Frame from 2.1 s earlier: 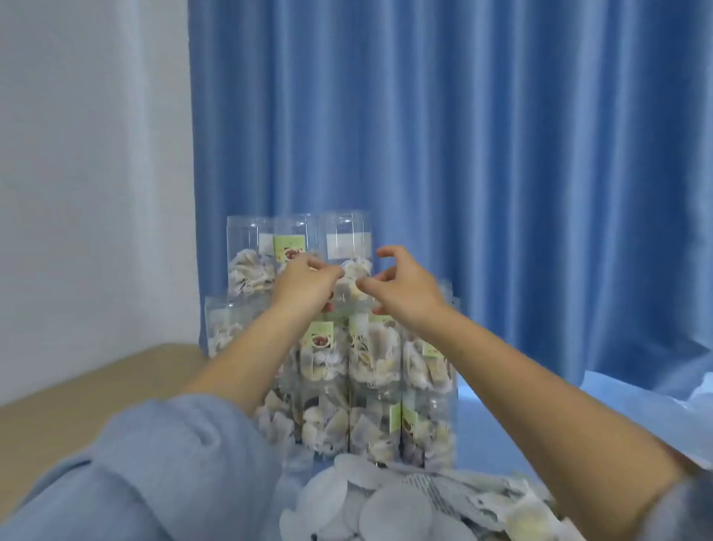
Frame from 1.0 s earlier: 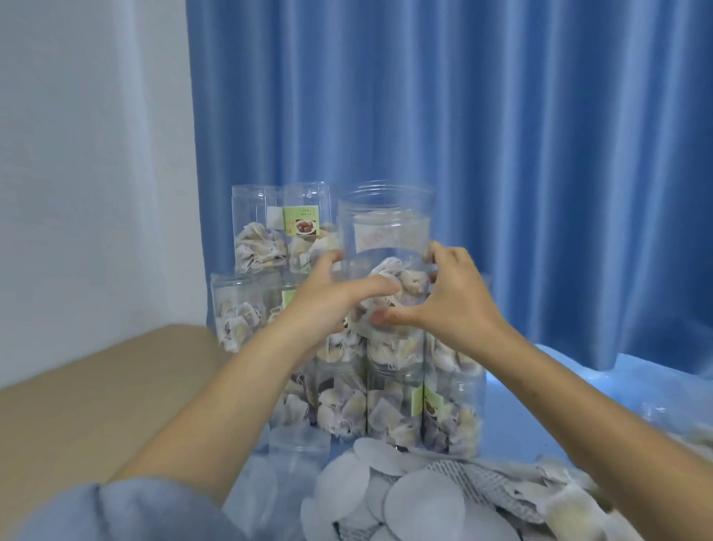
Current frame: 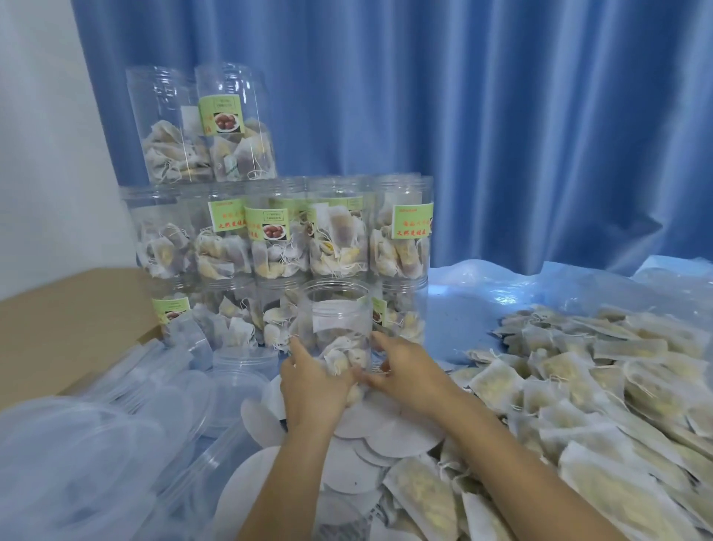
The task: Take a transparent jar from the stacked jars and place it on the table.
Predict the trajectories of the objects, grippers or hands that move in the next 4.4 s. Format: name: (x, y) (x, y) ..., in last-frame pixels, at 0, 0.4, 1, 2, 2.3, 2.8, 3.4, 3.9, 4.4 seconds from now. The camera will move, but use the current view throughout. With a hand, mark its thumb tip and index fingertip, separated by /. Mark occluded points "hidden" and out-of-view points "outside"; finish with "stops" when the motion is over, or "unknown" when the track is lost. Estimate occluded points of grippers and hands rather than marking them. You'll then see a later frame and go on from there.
clear plastic jar of tea bags: (338, 338) (339, 338) (338, 343) (333, 347) (336, 347) (330, 338) (337, 341) (320, 382) (320, 382)
white tea bag: hidden hidden hidden (344, 330) (344, 330) (338, 313) (343, 327) hidden hidden
round printed seal liner: hidden hidden hidden hidden hidden hidden (394, 325) (328, 346) (305, 373)
left hand: (361, 364)/(302, 332) (356, 363)/(292, 337) (347, 361)/(300, 344) (331, 361)/(307, 345) (339, 364)/(306, 348) (352, 360)/(300, 326) (359, 370)/(305, 348) (294, 363)/(277, 354) (239, 404)/(234, 401)
right hand: (358, 369)/(357, 342) (486, 380)/(476, 376) (462, 339)/(467, 321) (367, 378)/(371, 366) (371, 383)/(377, 379) (376, 379)/(389, 358) (397, 305)/(397, 299) (324, 311)/(308, 303) (310, 340)/(299, 326)

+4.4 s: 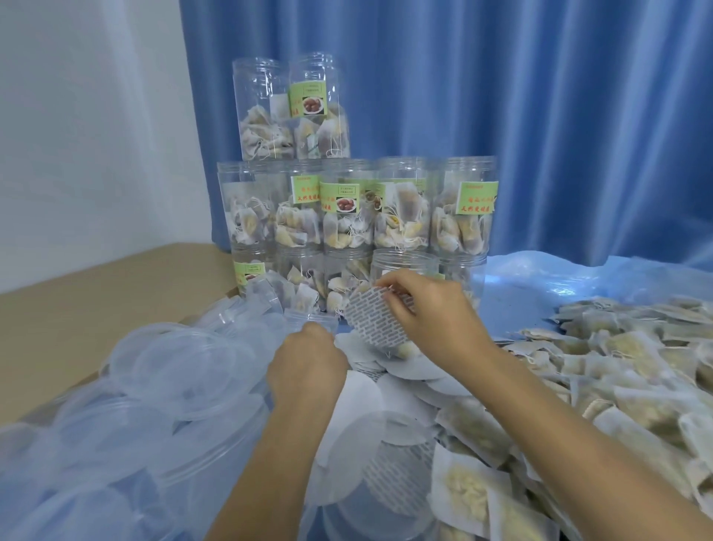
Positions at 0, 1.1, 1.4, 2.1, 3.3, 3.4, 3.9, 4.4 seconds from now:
clear plastic jar of tea bags: (403, 301) (403, 301) (403, 301) (403, 301) (418, 266) (417, 267) (400, 300) (410, 297)
white tea bag: hidden hidden hidden hidden (433, 263) (430, 269) (430, 303) (436, 302)
round printed seal liner: (379, 317) (372, 251) (383, 252) (419, 257) (480, 236) (479, 242) (465, 287) (474, 281)
clear plastic lid: hidden (365, 277) (376, 262) (421, 272) (484, 246) (479, 253) (456, 300) (467, 293)
left hand: (319, 341)/(312, 341) (338, 244)/(356, 244) (357, 226)/(370, 227) (402, 258)/(398, 253) (387, 267)/(382, 273) (378, 265)/(377, 263) (376, 281)/(377, 281) (380, 279)/(381, 280)
right hand: (386, 289)/(374, 277) (399, 256)/(392, 251) (377, 282)/(377, 260) (394, 285)/(420, 218) (452, 243)/(465, 209) (466, 240)/(465, 213) (477, 304)/(458, 245) (462, 277)/(464, 235)

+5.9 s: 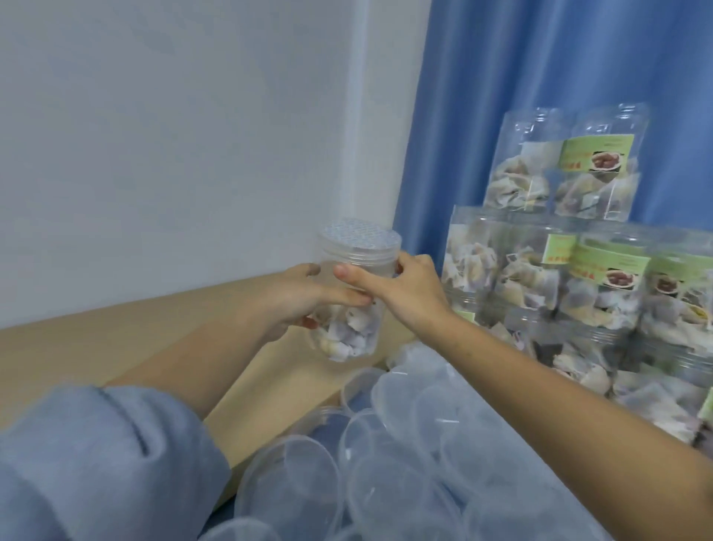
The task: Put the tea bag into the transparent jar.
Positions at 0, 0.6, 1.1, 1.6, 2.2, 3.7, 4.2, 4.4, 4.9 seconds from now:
clear plastic jar of tea bags: (351, 296) (355, 243) stops
clear plastic jar with green label: (602, 164) (602, 164) (602, 164) (602, 164) (602, 164) outside outside outside outside
left hand: (374, 301)/(345, 277) (335, 313)/(303, 276) (393, 290)/(408, 266) outside (680, 165)/(622, 148) outside outside outside outside/(704, 424)
right hand: (331, 270)/(349, 259) (364, 313)/(377, 284) (384, 267)/(370, 268) outside/(699, 259) (672, 150)/(683, 148) outside outside outside outside

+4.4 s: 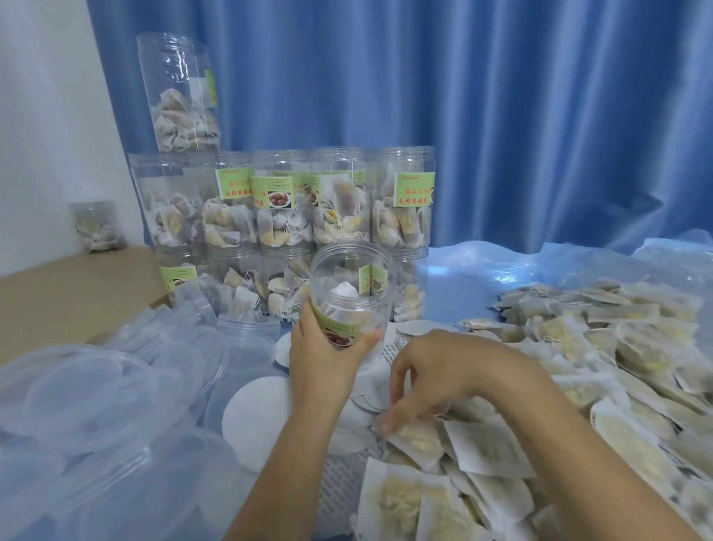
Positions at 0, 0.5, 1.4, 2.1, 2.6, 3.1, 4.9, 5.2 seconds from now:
clear plastic jar with green label: (350, 294) (343, 297) (345, 302) (341, 305) (336, 304) stops
white tea bag: (417, 440) (397, 331) (346, 296) hidden hidden hidden hidden hidden
round printed seal liner: (400, 381) (400, 381) (389, 394) (390, 307) (378, 340) (379, 347) (368, 275) (347, 210)
clear plastic lid: hidden hidden hidden hidden (330, 449) (328, 456) (375, 270) (354, 208)
left hand: (383, 331)/(324, 294) (376, 328)/(317, 297) (380, 330)/(319, 296) (367, 344)/(323, 306) (373, 444)/(378, 433) (386, 461)/(373, 445) (316, 311)/(336, 308) (328, 320)/(332, 320)
right hand: (376, 436)/(398, 413) (393, 325)/(395, 313) (400, 412)/(421, 375) (394, 293)/(388, 293) (379, 326)/(371, 322) (377, 333)/(370, 327) (395, 261)/(387, 263) (377, 202)/(358, 178)

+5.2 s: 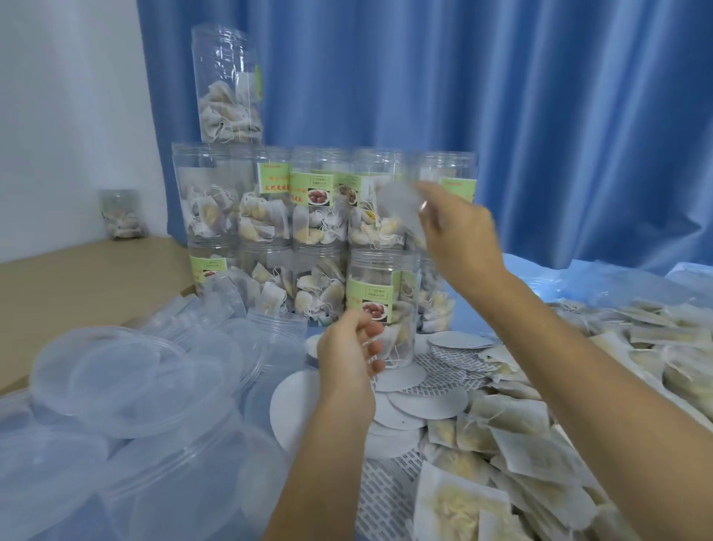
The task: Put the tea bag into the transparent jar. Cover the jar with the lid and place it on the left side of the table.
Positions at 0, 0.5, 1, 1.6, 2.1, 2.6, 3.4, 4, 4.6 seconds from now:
clear plastic jar with green label: (382, 307) (386, 310) (389, 275) (386, 308) (379, 292) (399, 275) (241, 230) (35, 341) (157, 217)
round printed seal liner: (403, 209) (390, 258) (448, 230) (460, 299) (455, 276) (431, 215) (188, 110) outside (62, 170)
clear plastic lid: (403, 209) (391, 261) (437, 227) (444, 297) (433, 274) (395, 222) (243, 158) (44, 268) (155, 195)
left hand: (371, 320)/(378, 320) (373, 323)/(379, 326) (345, 269)/(363, 274) (354, 285)/(368, 302) (346, 284)/(360, 292) (394, 299)/(366, 243) (202, 232)/(195, 179) outside (44, 280)/(33, 244)
right hand: (429, 203)/(410, 179) (369, 300)/(373, 245) (448, 256)/(453, 206) (473, 367)/(439, 258) (458, 288)/(450, 234) (437, 292)/(450, 236) (143, 182)/(231, 142) outside (9, 251)/(54, 242)

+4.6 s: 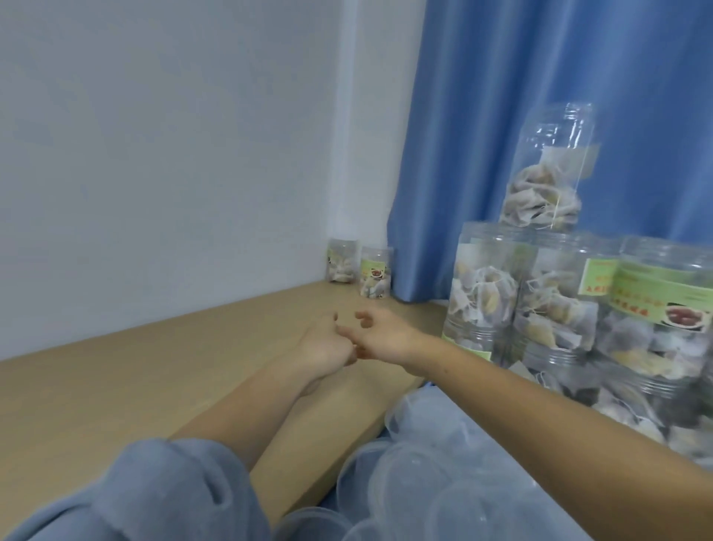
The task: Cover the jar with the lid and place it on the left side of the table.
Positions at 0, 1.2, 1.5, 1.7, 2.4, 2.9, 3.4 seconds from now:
clear plastic jar of tea bags: (550, 167) (560, 164) (563, 163) (587, 160) outside outside outside
left hand: (349, 358)/(335, 313) (647, 178)/(517, 132) (596, 202)/(509, 143) (618, 190)/(525, 123) outside outside outside
right hand: (332, 326)/(350, 313) (610, 150)/(617, 156) (574, 176)/(569, 179) (612, 143)/(624, 146) outside outside outside

